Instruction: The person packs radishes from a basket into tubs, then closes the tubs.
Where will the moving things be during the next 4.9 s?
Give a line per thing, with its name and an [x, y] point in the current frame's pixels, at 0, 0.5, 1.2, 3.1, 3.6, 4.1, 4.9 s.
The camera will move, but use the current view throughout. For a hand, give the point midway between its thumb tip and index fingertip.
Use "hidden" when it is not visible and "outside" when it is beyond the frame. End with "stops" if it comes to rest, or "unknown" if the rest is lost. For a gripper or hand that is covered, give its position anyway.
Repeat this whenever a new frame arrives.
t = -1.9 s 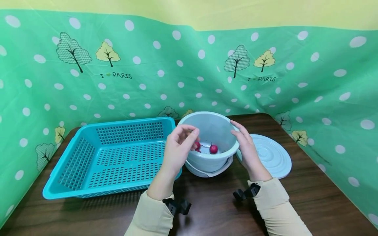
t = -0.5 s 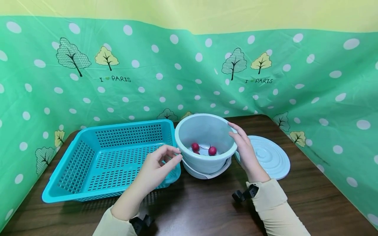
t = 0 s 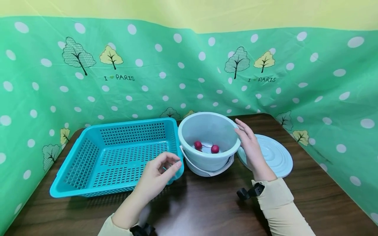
left hand: [186, 163] [204, 180] [237, 182] [259, 161] stops
right hand: [243, 123] [267, 127] [308, 141] [313, 146] [305, 146] stops

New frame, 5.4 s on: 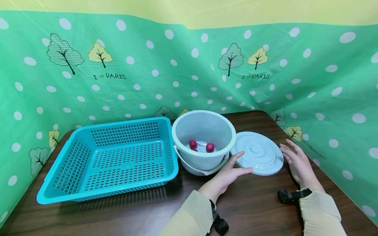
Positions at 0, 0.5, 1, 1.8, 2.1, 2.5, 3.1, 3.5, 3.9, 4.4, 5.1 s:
round light blue bucket lid: [256, 151] [256, 151] [256, 151] [260, 152] [266, 149] [271, 143] [269, 134] [264, 131] [257, 127] [253, 125] [244, 122]
left hand: [255, 159] [254, 160] [255, 161] [252, 159] [255, 158] [260, 153] [261, 147] [260, 144] [251, 139] [241, 133] [223, 129]
right hand: [293, 143] [291, 144] [295, 142] [292, 144] [299, 144] [306, 141] [304, 131] [300, 125] [298, 121] [295, 119] [289, 115]

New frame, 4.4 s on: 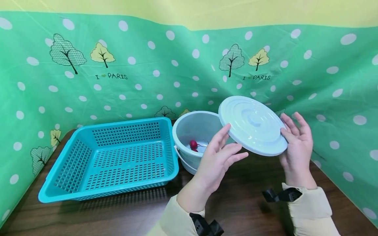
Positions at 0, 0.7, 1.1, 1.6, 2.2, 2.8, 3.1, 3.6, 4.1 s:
round light blue bucket lid: [253, 125] [244, 122] [236, 121] [219, 122] [206, 120] [205, 123] [205, 126] [206, 128] [205, 129]
left hand: [242, 133] [224, 129] [215, 129] [195, 128] [177, 124] [176, 125] [177, 126] [179, 129] [179, 130]
right hand: [296, 119] [290, 115] [283, 114] [263, 114] [249, 114] [244, 117] stops

